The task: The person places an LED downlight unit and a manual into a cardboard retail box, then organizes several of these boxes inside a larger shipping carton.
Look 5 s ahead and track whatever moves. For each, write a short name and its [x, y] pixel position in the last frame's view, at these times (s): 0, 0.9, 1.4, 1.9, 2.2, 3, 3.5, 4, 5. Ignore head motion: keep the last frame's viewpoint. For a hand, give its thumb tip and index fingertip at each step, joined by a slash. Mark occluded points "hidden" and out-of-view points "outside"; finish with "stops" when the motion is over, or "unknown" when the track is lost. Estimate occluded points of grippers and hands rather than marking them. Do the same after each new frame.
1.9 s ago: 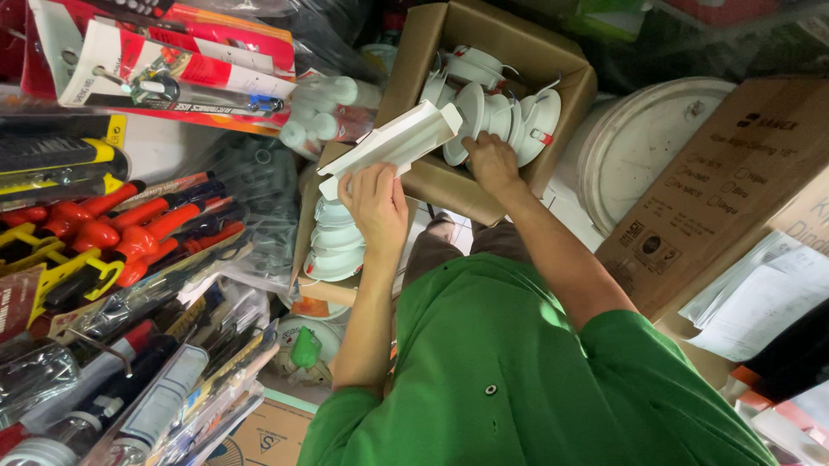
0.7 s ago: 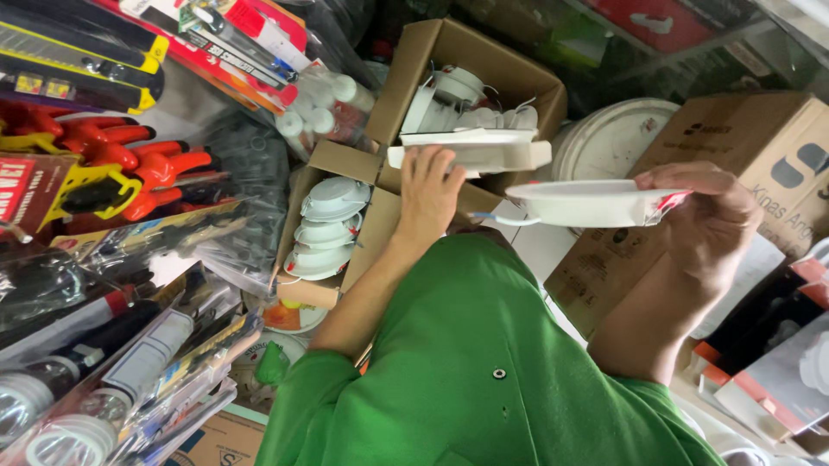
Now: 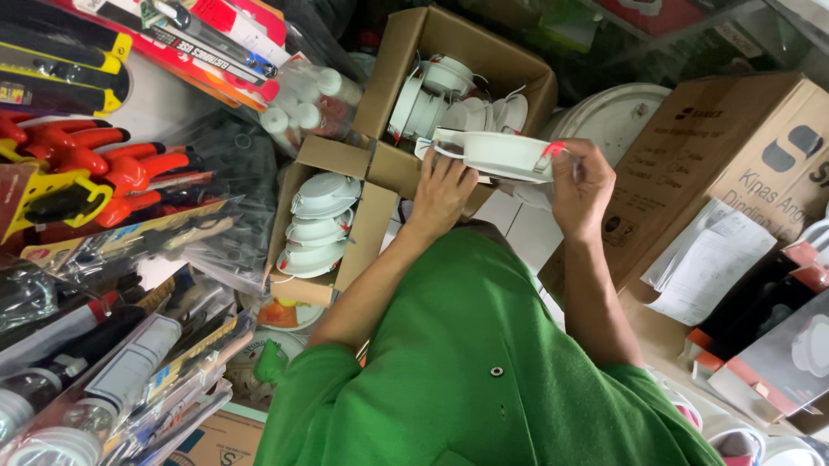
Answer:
white round LED downlight with red clips: [503, 154] [491, 149] [476, 149] [480, 149] [476, 158] [458, 167] [460, 160] [479, 170] [485, 169]
left hand: [466, 184]/[472, 170] [469, 174]/[470, 168] [458, 171]/[459, 161] [458, 175]/[457, 166] [458, 184]/[458, 173] [463, 187]/[467, 174] [460, 180]/[456, 157] [464, 184]/[466, 173] [474, 185]/[470, 163]
right hand: [558, 151]/[557, 150] [541, 149]/[536, 142] [528, 162]/[525, 158] [538, 157]/[537, 154] [527, 168]/[527, 162] [470, 189]/[462, 164] [453, 189]/[447, 160] [511, 173]/[511, 167] [527, 181]/[531, 169]

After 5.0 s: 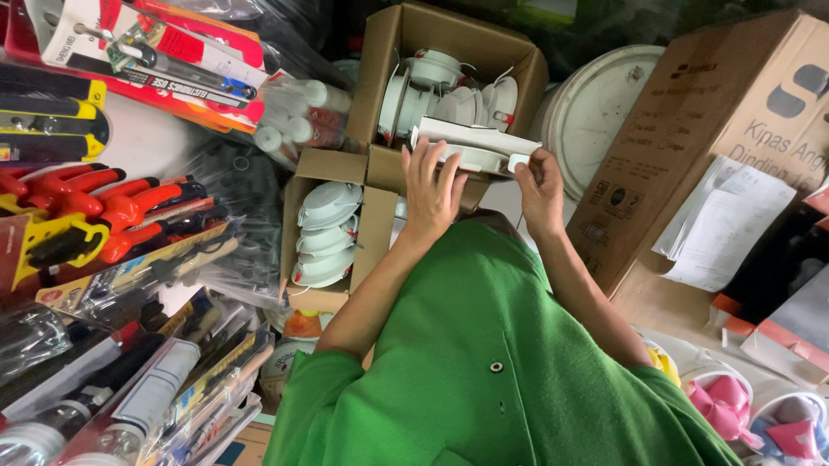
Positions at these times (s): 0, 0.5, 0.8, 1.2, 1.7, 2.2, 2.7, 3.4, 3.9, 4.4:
left hand: [464, 176]/[456, 154] [435, 164]/[431, 142] [433, 153]/[430, 145] [443, 155]/[431, 144] [442, 151]/[423, 117] [440, 150]/[436, 128] [438, 154]/[436, 130] [435, 148]/[435, 130] [451, 165]/[468, 147] [456, 161]/[465, 149]
right hand: [520, 164]/[523, 151] [518, 163]/[521, 153] [519, 165]/[522, 153] [519, 167]/[523, 153] [509, 168]/[515, 157] [487, 170]/[498, 154] [489, 165]/[494, 155] [489, 165]/[492, 156] [485, 164]/[488, 156] [482, 167]/[488, 157]

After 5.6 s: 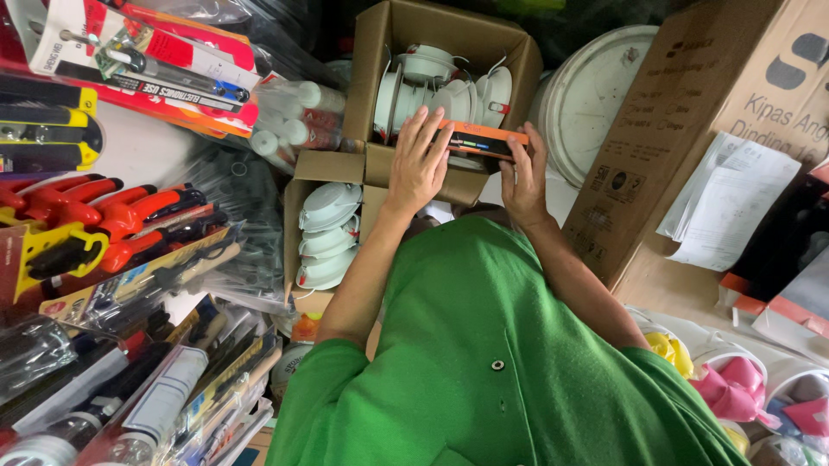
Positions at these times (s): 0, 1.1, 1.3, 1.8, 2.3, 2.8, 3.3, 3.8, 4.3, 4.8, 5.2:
black and orange LED downlight retail box: [477, 142] [433, 130] [432, 141] [406, 168] [374, 179] [366, 177] [353, 239] [372, 306] [408, 355] [435, 383] [447, 386]
left hand: [444, 150]/[451, 123] [379, 138]/[371, 118] [380, 147]/[375, 128] [356, 179]/[345, 160] [320, 201]/[305, 187] [324, 229]/[284, 225] [333, 303]/[294, 316] [372, 373]/[351, 398] [428, 399]/[431, 423] [440, 403]/[450, 420] [449, 403]/[448, 394]
right hand: [505, 161]/[510, 138] [492, 159]/[509, 122] [475, 167]/[500, 102] [431, 178]/[441, 119] [397, 172]/[387, 122] [371, 134]/[355, 123] [346, 224]/[325, 203] [360, 323]/[333, 311] [393, 384]/[364, 384] [442, 408]/[410, 424] [466, 426]/[439, 433]

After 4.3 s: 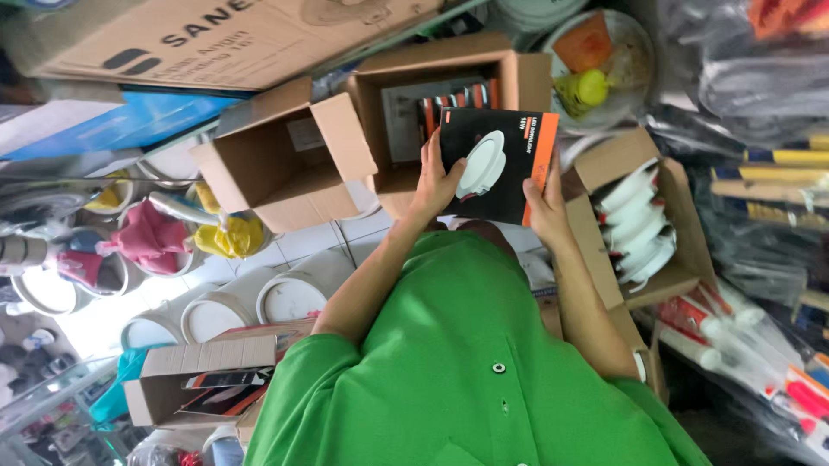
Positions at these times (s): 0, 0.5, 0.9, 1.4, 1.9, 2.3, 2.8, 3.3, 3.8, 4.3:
black and orange LED downlight retail box: [495, 166] [434, 134] [413, 130] [405, 128] [406, 128] [408, 125] [411, 130] [411, 139] stops
left hand: [461, 161]/[436, 127] [432, 145]/[401, 118] [420, 145]/[415, 135] [396, 93]/[374, 93] [410, 110]/[395, 113] [420, 132]/[403, 125] [428, 152]/[409, 130] [464, 184]/[467, 163] [550, 210]/[546, 212] [659, 301]/[702, 296]
right hand: [527, 181]/[553, 145] [439, 158]/[467, 122] [390, 143]/[414, 114] [405, 133]/[404, 129] [387, 138]/[389, 130] [376, 129]/[376, 105] [401, 169]/[406, 137] [459, 201]/[464, 166] [578, 233]/[582, 230] [667, 310]/[672, 305]

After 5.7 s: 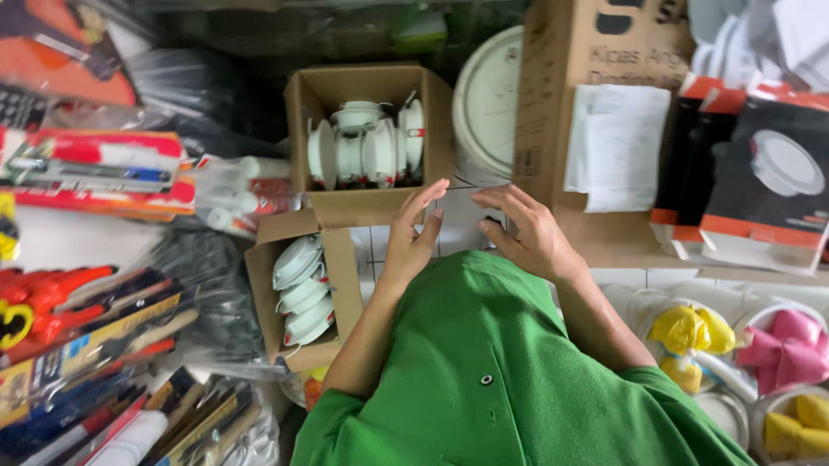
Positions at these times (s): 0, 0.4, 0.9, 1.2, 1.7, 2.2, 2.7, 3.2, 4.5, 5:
black and orange LED downlight retail box: [775, 175] [775, 175] [775, 175] [775, 175] [764, 165] outside [789, 125] [767, 123] [778, 92] [683, 106]
left hand: [439, 213]/[443, 182] [568, 219]/[588, 178] [627, 224]/[649, 175] [682, 214]/[701, 180] [704, 217]/[702, 166] [752, 222]/[755, 150] [703, 184]/[698, 108] [675, 192]/[695, 111] [654, 135]/[685, 37] [639, 129]/[614, 38]
right hand: [483, 227]/[478, 197] [611, 218]/[627, 176] [668, 220]/[710, 166] [779, 194]/outside [766, 203]/outside [824, 220]/outside [780, 204]/outside [772, 199]/[821, 159] [784, 210]/outside [742, 185]/[782, 124]

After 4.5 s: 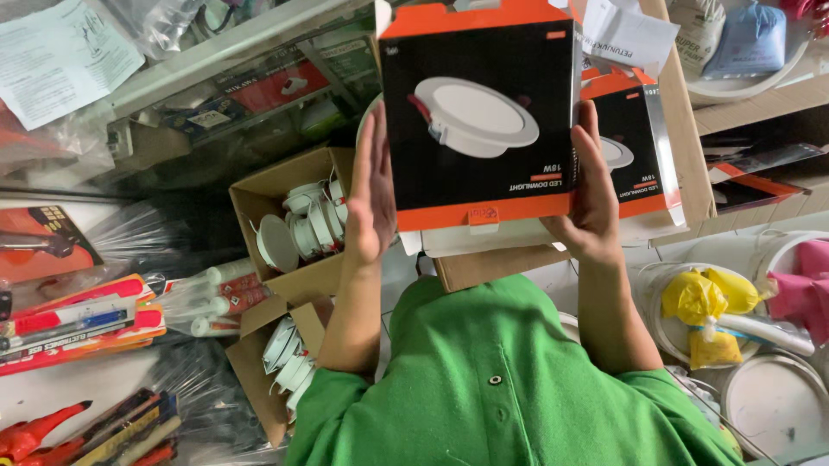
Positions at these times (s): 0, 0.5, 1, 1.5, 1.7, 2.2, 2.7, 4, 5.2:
black and orange LED downlight retail box: [479, 123] [447, 143] [461, 124] [445, 140] [456, 129] [458, 88] [487, 191] [480, 188] [476, 102]
left hand: [350, 205]/[371, 116] [379, 190]/[360, 119] [419, 247]/[373, 122] [382, 162]/[350, 114] [409, 124]/[330, 71] [447, 172]/[434, 136] [417, 219]/[410, 154] [399, 252]/[374, 211] [409, 195]/[401, 140]
right hand: [541, 209]/[575, 125] [524, 191]/[549, 125] [589, 161]/[537, 115] [510, 183]/[534, 135] [505, 184]/[520, 140] [455, 219]/[476, 158] [545, 206]/[565, 157] [601, 176]/[580, 164] [531, 179]/[544, 158]

